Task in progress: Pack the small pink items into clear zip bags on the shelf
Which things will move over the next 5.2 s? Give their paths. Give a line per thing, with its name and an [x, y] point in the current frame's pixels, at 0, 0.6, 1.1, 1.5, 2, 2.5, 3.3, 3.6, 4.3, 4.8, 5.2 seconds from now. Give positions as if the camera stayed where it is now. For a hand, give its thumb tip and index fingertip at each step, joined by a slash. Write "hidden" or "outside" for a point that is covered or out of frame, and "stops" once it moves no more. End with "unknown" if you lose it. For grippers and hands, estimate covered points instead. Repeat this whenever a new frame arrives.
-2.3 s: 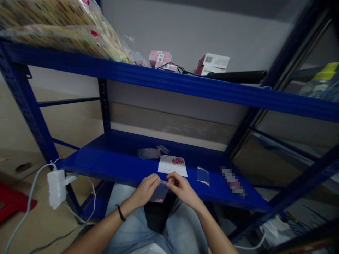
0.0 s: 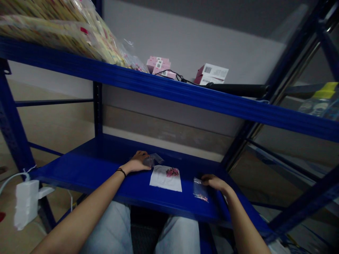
small clear zip bag: hidden [149, 200] [155, 180] [155, 176] [157, 177] [157, 177] [158, 177] [158, 178] [152, 179] [157, 181] [155, 180]
left hand: [150, 169]/[151, 159] [154, 214]/[162, 194] [156, 181]/[161, 175] [157, 171]/[160, 168] [159, 173]/[162, 171] [158, 173]/[162, 172] [160, 176]/[163, 173] [161, 176]/[164, 174] [148, 170]/[157, 170] [158, 176]/[163, 174] [155, 173]/[162, 173]
right hand: [206, 183]/[202, 179] [161, 217]/[147, 207] [180, 173]/[181, 181] [173, 176]/[169, 176] [171, 178]/[168, 177] [171, 176]/[168, 176] [180, 171]/[178, 176] [175, 174]/[172, 175] [173, 174]/[169, 175] [170, 167]/[169, 168] [173, 170]/[169, 169]

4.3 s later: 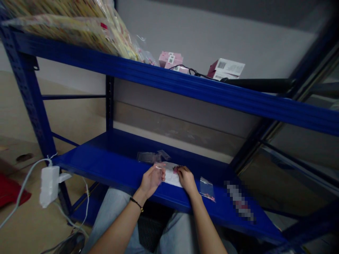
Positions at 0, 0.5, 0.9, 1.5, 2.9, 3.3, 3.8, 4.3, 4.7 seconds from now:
small clear zip bag: [159, 173] [164, 176] [163, 175] [162, 173] [163, 174] [162, 175] [155, 221] [157, 218] [155, 230]
left hand: [156, 164]/[165, 165] [166, 171]/[170, 170] [163, 167]/[169, 168] [158, 164]/[167, 166] [162, 167]/[169, 168] [163, 169]/[169, 169] [162, 202]/[163, 209] [155, 208]/[152, 216] [158, 217]/[153, 227]
right hand: [179, 170]/[176, 171] [178, 163]/[176, 164] [180, 166]/[176, 165] [178, 167]/[174, 167] [177, 172]/[174, 171] [176, 168]/[173, 168] [166, 209]/[167, 214] [165, 211]/[167, 216] [161, 220]/[162, 223]

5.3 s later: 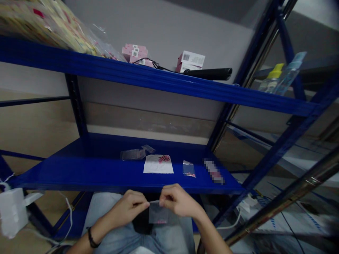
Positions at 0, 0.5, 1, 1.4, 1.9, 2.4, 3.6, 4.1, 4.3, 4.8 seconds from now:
small clear zip bag: [158, 212] [189, 168] stops
small clear zip bag: hidden hidden [138, 151] [148, 164] [147, 165] stops
left hand: [148, 202]/[143, 213] [140, 158]/[137, 148] [143, 155]/[142, 148] [150, 162]/[152, 158] [148, 162]/[152, 159] stops
right hand: [162, 203]/[163, 206] [193, 161]/[190, 162] [176, 157]/[172, 155] [161, 162]/[157, 162] [160, 163]/[157, 163] [160, 163]/[158, 164] [168, 161]/[165, 161] stops

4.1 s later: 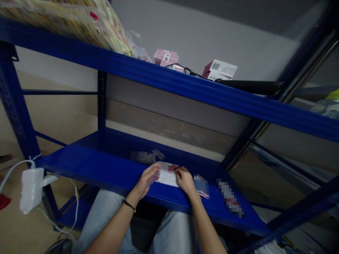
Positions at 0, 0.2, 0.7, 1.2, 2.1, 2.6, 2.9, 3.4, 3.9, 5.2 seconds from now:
small clear zip bag: [156, 174] [156, 174] [156, 175] [158, 174] [155, 173] [156, 173] [157, 174] [156, 173] [156, 174] [149, 218]
left hand: [157, 169]/[161, 166] [157, 169]/[161, 166] [157, 169]/[160, 166] [160, 172]/[164, 168] [153, 165]/[160, 166] [155, 167]/[161, 166] [159, 171]/[163, 168] [157, 169]/[161, 166] [157, 169]/[162, 167] [152, 210]/[150, 217]
right hand: [178, 172]/[174, 171] [177, 171]/[174, 171] [177, 171]/[174, 172] [170, 164]/[166, 163] [179, 169]/[178, 170] [178, 165]/[176, 166] [164, 164]/[161, 163] [181, 169]/[180, 169] [173, 163]/[170, 164] [157, 209]/[160, 215]

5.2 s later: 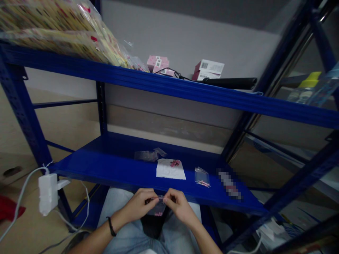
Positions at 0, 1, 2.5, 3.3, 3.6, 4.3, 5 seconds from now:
small clear zip bag: [157, 207] [158, 215] [203, 177] stops
small clear zip bag: hidden hidden hidden [153, 157] [164, 167] [163, 169] [160, 170]
left hand: [158, 200]/[158, 206] [161, 208]/[152, 217] [148, 161]/[147, 151] [157, 158]/[158, 152] [169, 169]/[170, 160] [166, 168]/[167, 162] [164, 166]/[166, 162]
right hand: [163, 198]/[165, 203] [163, 207]/[166, 213] [184, 164]/[179, 162] [178, 165]/[176, 165] [179, 165]/[176, 166] [177, 163]/[173, 163] [173, 166]/[170, 166]

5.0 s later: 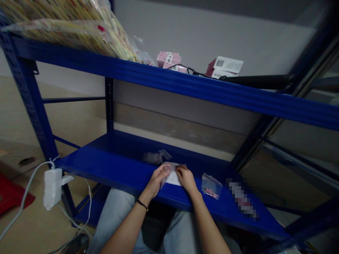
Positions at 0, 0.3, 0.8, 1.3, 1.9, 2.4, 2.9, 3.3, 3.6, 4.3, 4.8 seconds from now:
left hand: [169, 172]/[171, 166] [170, 172]/[172, 167] [166, 169]/[169, 165] [165, 168]/[168, 164] [164, 167]/[168, 164] [167, 169]/[170, 166] stops
right hand: [178, 171]/[175, 171] [177, 163]/[175, 163] [178, 170]/[175, 170] [178, 170]/[175, 170] [178, 169]/[175, 170] [176, 160]/[172, 160] [185, 169]/[181, 169] [184, 171]/[180, 169] stops

